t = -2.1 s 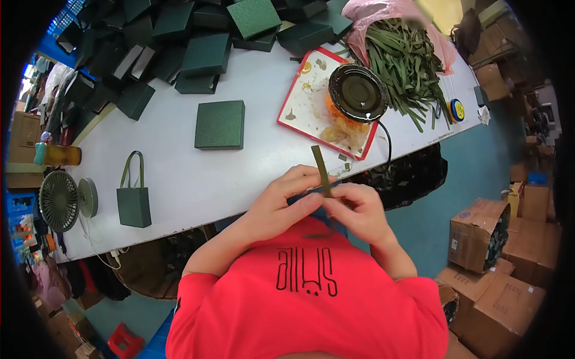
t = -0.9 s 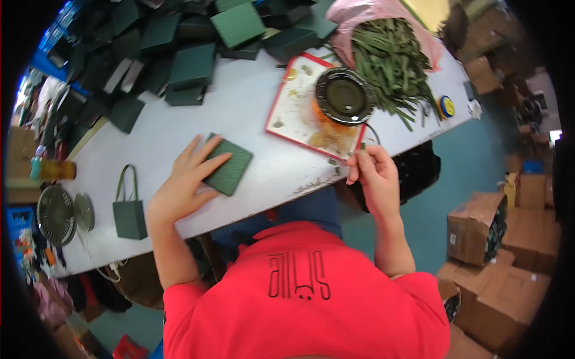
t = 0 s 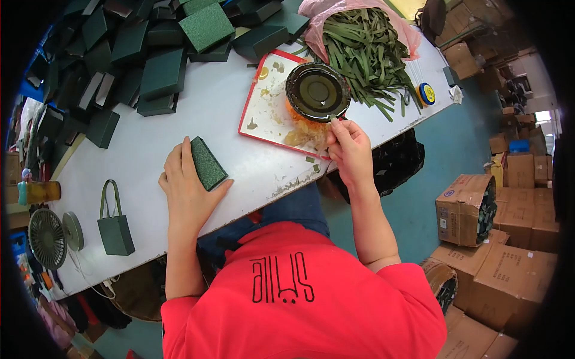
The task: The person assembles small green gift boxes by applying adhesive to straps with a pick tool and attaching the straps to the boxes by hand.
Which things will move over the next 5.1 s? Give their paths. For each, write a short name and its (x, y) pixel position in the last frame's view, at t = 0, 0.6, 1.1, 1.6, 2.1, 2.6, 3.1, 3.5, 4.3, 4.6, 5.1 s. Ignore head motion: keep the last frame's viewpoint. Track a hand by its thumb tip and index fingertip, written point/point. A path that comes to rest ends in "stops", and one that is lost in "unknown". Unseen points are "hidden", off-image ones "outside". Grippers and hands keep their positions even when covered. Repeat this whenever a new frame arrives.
green gift box: (208, 163) (226, 186) (231, 196) (240, 203) (227, 187) (239, 190) (232, 181) (244, 183) (214, 187) (214, 182) (202, 187)
olive green ribbon strap: (334, 124) (280, 188) (256, 208) (265, 209) (264, 197) (266, 195) (265, 192) (265, 195) (252, 197) (252, 193) (243, 195)
metal thread snips: (415, 97) (415, 97) (415, 97) (415, 97) (415, 97) (415, 97) (415, 97) (415, 97) (417, 106) (423, 119) (271, 187)
left hand: (221, 184)/(188, 139) (245, 216)/(227, 151) (249, 223)/(239, 156) (250, 217)/(248, 167) (244, 208)/(229, 152) (249, 207)/(243, 155) (243, 204)/(226, 149) (244, 208)/(225, 148) (239, 211)/(212, 150) (239, 206)/(214, 146) (227, 210)/(201, 151)
right hand: (335, 121)/(334, 129) (282, 192)/(284, 197) (256, 212)/(265, 217) (258, 212)/(269, 220) (278, 199)/(280, 200) (268, 194)/(270, 199) (287, 188)/(288, 189) (429, 109)/(428, 110) (417, 114)/(419, 115) (420, 135)/(420, 123) (272, 202)/(258, 177)

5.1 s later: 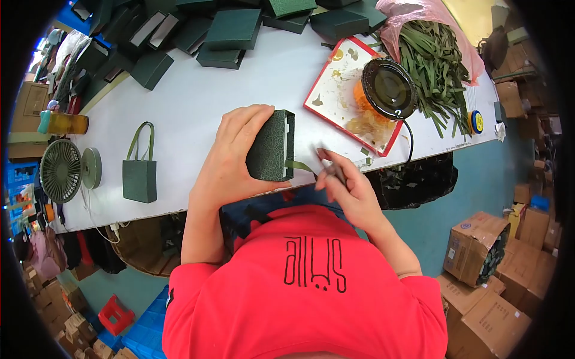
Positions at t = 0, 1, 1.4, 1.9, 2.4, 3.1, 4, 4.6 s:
green gift box: (271, 146) (274, 147) (277, 149) (284, 150) (292, 153) (291, 152) (288, 148) (287, 146)
metal thread snips: (331, 167) (316, 166) (313, 165) (324, 163) (332, 153) (324, 160) (322, 169) (320, 167)
right hand: (327, 182)/(319, 154) (323, 177)/(319, 156) (324, 175)/(321, 156) (331, 174)/(331, 150) (312, 165)/(315, 161) (309, 166)/(307, 163) (328, 184)/(330, 159) (326, 184)/(330, 159)

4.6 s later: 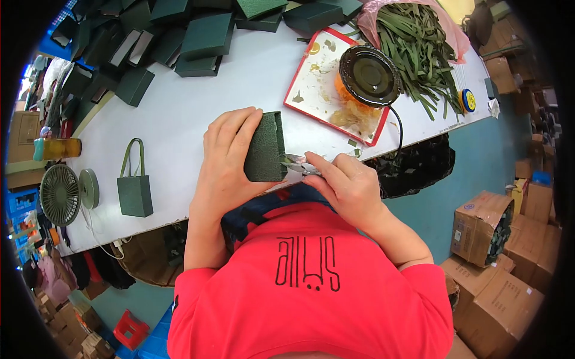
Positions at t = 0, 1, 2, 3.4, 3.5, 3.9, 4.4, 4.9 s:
green gift box: (266, 147) (264, 147) (263, 154) (302, 178) (292, 172) (286, 154) (288, 157) (290, 159)
olive green ribbon strap: (292, 164) (288, 163) (300, 170) (378, 164) (373, 161) (354, 150) (348, 147) (346, 149)
metal thread snips: (303, 165) (295, 163) (481, 110) hidden hidden hidden hidden hidden
left hand: (276, 173)/(261, 113) (274, 176)/(259, 111) (272, 186)/(252, 116) (311, 205)/(292, 143) (299, 201)/(280, 138) (293, 185)/(278, 121) (296, 188)/(285, 123) (297, 191)/(287, 125)
right hand: (311, 181)/(312, 156) (306, 178)/(308, 157) (482, 114)/(485, 116) (411, 148)/(400, 136) (414, 144)/(405, 134) (398, 120)/(391, 120) (392, 110)/(386, 115) (388, 108)/(385, 117)

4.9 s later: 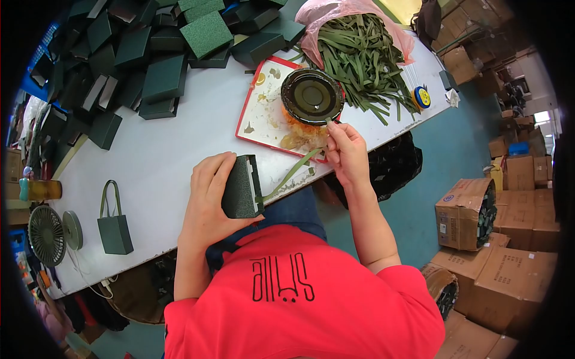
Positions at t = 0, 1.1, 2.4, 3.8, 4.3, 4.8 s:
green gift box: (243, 187) (236, 207) (233, 202) (234, 201) (215, 187) (239, 201)
olive green ribbon strap: (295, 170) (268, 224) (259, 215) (263, 215) (262, 180) (261, 214)
left hand: (255, 215)/(234, 157) (245, 230)/(235, 172) (241, 226)/(231, 171) (244, 228)/(233, 168) (228, 215)/(208, 157) (243, 222)/(243, 173)
right hand: (332, 123)/(331, 132) (256, 186)/(266, 194) (256, 187)/(260, 184) (265, 176)/(266, 173) (345, 146)/(353, 147) (250, 182)/(258, 183)

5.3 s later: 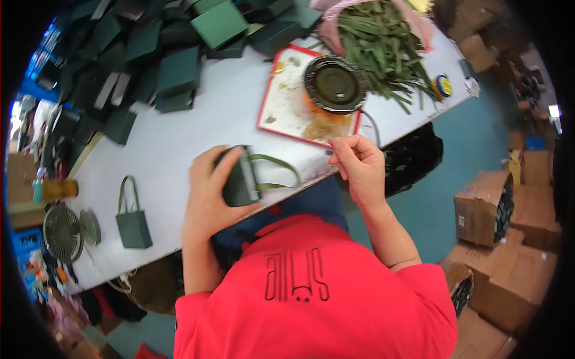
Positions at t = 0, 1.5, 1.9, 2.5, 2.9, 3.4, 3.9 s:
green gift box: (240, 177) (214, 172) (218, 171) (221, 172) (223, 173) (243, 178) (246, 185)
olive green ribbon strap: (292, 171) (204, 163) (207, 164) (217, 175) (219, 177) (237, 185) (242, 191)
olive green ribbon strap: hidden (388, 77) (371, 117) (353, 111) (350, 110) (278, 189) (264, 199)
left hand: (250, 204)/(236, 150) (229, 195)/(213, 153) (229, 194)/(216, 150) (230, 198)/(219, 150) (232, 198)/(217, 148) (256, 206)/(239, 144) (259, 212)/(247, 151)
right hand: (335, 141)/(330, 144) (387, 83)/(392, 89) (377, 130)/(375, 123) (357, 113)/(355, 119) (354, 114)/(355, 120) (282, 192)/(286, 195) (263, 202)/(275, 205)

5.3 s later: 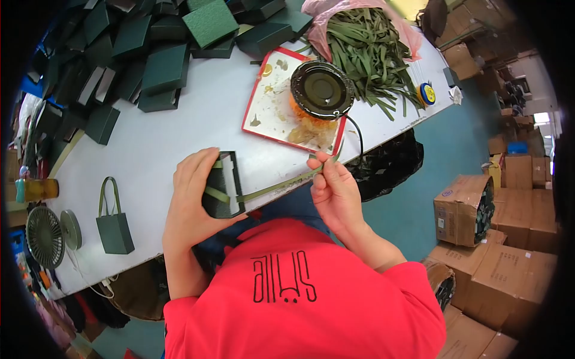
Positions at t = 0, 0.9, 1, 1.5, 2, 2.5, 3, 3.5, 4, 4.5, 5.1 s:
green gift box: (224, 185) (246, 185) (249, 186) (253, 188) (255, 188) (252, 187) (254, 199) (256, 207) (253, 200) (226, 184) (106, 240)
olive green ribbon strap: (216, 193) (241, 194) (244, 195) (249, 197) (251, 197) (247, 195) (248, 205) (254, 211) (247, 206) (218, 189) (98, 201)
olive green ribbon strap: (286, 183) (302, 176) (306, 179) (307, 180) (307, 181) (309, 186) (292, 217) (292, 217) (286, 201) (282, 179) (104, 188)
left hand: (238, 213)/(217, 152) (255, 215)/(247, 154) (258, 215)/(251, 155) (260, 219)/(256, 155) (261, 218)/(259, 155) (259, 217)/(253, 153) (264, 225)/(259, 160) (260, 222)/(267, 170) (256, 220)/(258, 165) (239, 215)/(231, 158) (111, 227)/(84, 223)
right hand: (331, 160)/(317, 153) (344, 123)/(338, 126) (342, 126)/(338, 131) (343, 125)/(338, 128) (338, 119)/(334, 126) (342, 133)/(339, 138) (279, 180)/(285, 185) (272, 185)/(285, 192) (293, 161)/(283, 167) (375, 135)/(368, 139) (364, 86)/(371, 93)

